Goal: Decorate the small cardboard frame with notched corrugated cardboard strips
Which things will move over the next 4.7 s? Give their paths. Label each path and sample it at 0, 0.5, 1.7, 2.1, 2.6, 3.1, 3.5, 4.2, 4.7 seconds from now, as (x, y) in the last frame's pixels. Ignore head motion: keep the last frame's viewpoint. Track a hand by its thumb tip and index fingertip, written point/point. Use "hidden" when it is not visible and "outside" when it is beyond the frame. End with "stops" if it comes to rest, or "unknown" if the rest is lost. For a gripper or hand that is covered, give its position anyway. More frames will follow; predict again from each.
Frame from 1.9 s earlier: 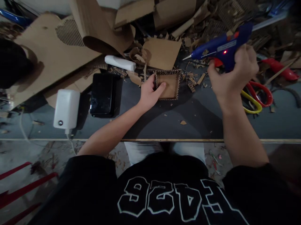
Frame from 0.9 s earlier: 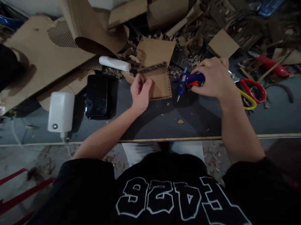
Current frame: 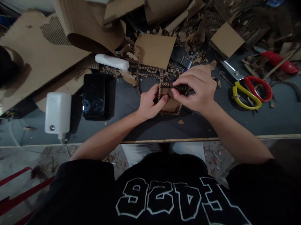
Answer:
right hand: (171, 90)/(170, 86) (175, 85)/(174, 84) (172, 89)/(168, 82) (170, 89)/(167, 83) (171, 89)/(169, 85) (176, 86)/(172, 82) (177, 87)/(175, 85) (175, 88)/(174, 86) (170, 92)/(169, 86)

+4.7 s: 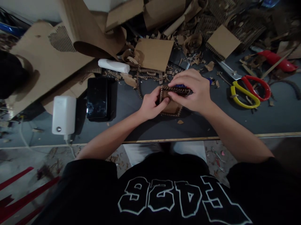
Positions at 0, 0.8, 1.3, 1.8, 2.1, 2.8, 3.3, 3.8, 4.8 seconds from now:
small square cardboard frame: (172, 102) (173, 102) (169, 93) (157, 82) (158, 84) (156, 87) (157, 87) (156, 88) (165, 95)
left hand: (170, 99)/(166, 94) (172, 102)/(168, 97) (165, 93)/(162, 91) (151, 82)/(147, 71) (150, 80)/(149, 73) (150, 80)/(151, 72) (152, 76)/(150, 74) (151, 78)/(150, 74) (148, 77)/(143, 75)
right hand: (169, 93)/(167, 87) (170, 93)/(169, 90) (172, 92)/(173, 69) (191, 74)/(186, 66) (196, 68)/(192, 66) (196, 61)/(193, 64) (166, 95)/(164, 91) (176, 81)/(174, 73) (208, 73)/(203, 66)

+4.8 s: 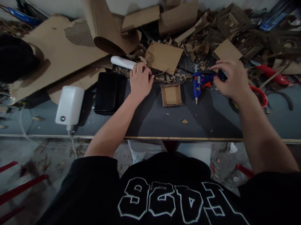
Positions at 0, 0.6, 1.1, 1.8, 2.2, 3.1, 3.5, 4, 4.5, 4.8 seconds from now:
flat rectangular cardboard sheet: (164, 58) (164, 58) (164, 58) (164, 58) (164, 58) (164, 58) (164, 58) (158, 48) (187, 27) (189, 53)
notched corrugated cardboard strip: hidden hidden (163, 72) (178, 81) (175, 82) (157, 63) (157, 63) hidden hidden hidden
left hand: (156, 77)/(151, 76) (149, 76)/(145, 66) (156, 76)/(156, 71) (165, 84)/(167, 82) (169, 87)/(168, 83) (149, 77)/(150, 69) (149, 78)/(151, 68) (148, 76)/(149, 66) (150, 74)/(151, 69) (152, 74)/(153, 74)
right hand: (212, 80)/(208, 73) (219, 69)/(215, 63) (201, 76)/(195, 73) (190, 78)/(188, 80) (181, 85)/(179, 82) (215, 58)/(219, 54) (186, 64)/(185, 58) (172, 51)/(169, 46) (207, 25)/(207, 14) (196, 46)/(179, 45)

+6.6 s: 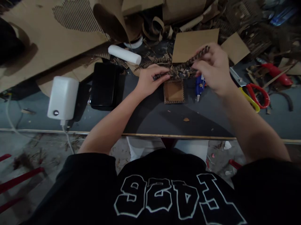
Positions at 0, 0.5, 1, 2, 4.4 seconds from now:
red and yellow scissors: (251, 92) (251, 92) (251, 92) (251, 92) (246, 109)
notched corrugated cardboard strip: (184, 64) (176, 78) (175, 78) (174, 77) (177, 66)
left hand: (170, 77)/(169, 73) (168, 81)/(171, 76) (166, 78)/(168, 77) (167, 82)/(168, 75) (168, 69)/(168, 75)
right hand: (189, 63)/(197, 55) (182, 78)/(177, 80) (184, 78)/(180, 80) (179, 78)/(176, 81) (234, 112)/(221, 108)

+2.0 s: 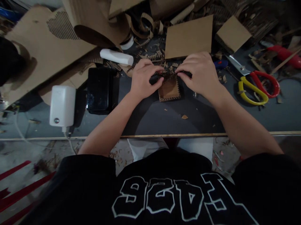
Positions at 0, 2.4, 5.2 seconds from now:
red and yellow scissors: (254, 83) (250, 100) outside
flat rectangular cardboard sheet: (189, 38) (189, 38) (146, 19)
notched corrugated cardboard strip: (169, 73) (169, 61) (150, 65)
left hand: (162, 79)/(163, 72) (159, 65)/(162, 72) (151, 58)/(151, 68)
right hand: (174, 73)/(172, 77) (235, 105)/(222, 102) (182, 17)/(191, 19)

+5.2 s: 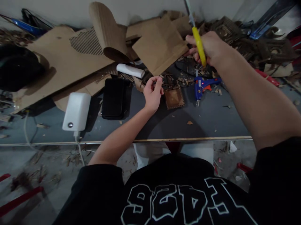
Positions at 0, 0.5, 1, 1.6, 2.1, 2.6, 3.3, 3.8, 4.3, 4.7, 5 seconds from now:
blue hot glue gun: (202, 84) (202, 84) (203, 83) (202, 75) (207, 72) stops
red and yellow scissors: (197, 36) (217, 49) (216, 54) (216, 54) (216, 54) (216, 54) (216, 54) (209, 57) (226, 41) (203, 82) (199, 89)
flat rectangular cardboard sheet: (160, 46) (160, 59) stops
notched corrugated cardboard strip: (160, 78) (164, 82) (167, 92) (172, 90) (172, 82) (173, 74) (170, 78) (162, 74) (171, 79) (174, 78) (171, 79)
left hand: (162, 73)/(160, 81) (171, 80)/(165, 84) (172, 101)/(170, 91) (181, 102)/(169, 93) (168, 89)/(170, 81) (172, 75)/(165, 64) (168, 78)/(175, 75) (166, 73)/(171, 73) (173, 73)/(172, 84) (174, 75)/(174, 83) (170, 73)/(172, 83)
right hand: (186, 45)/(193, 47) (208, 57)/(218, 46) (204, 86)/(201, 80) (209, 75)/(201, 72) (172, 85)/(167, 79) (177, 76)/(173, 75) (174, 85)/(173, 83) (215, 63)/(218, 52) (225, 50)/(235, 45) (202, 82)/(198, 92) (197, 93)/(199, 99)

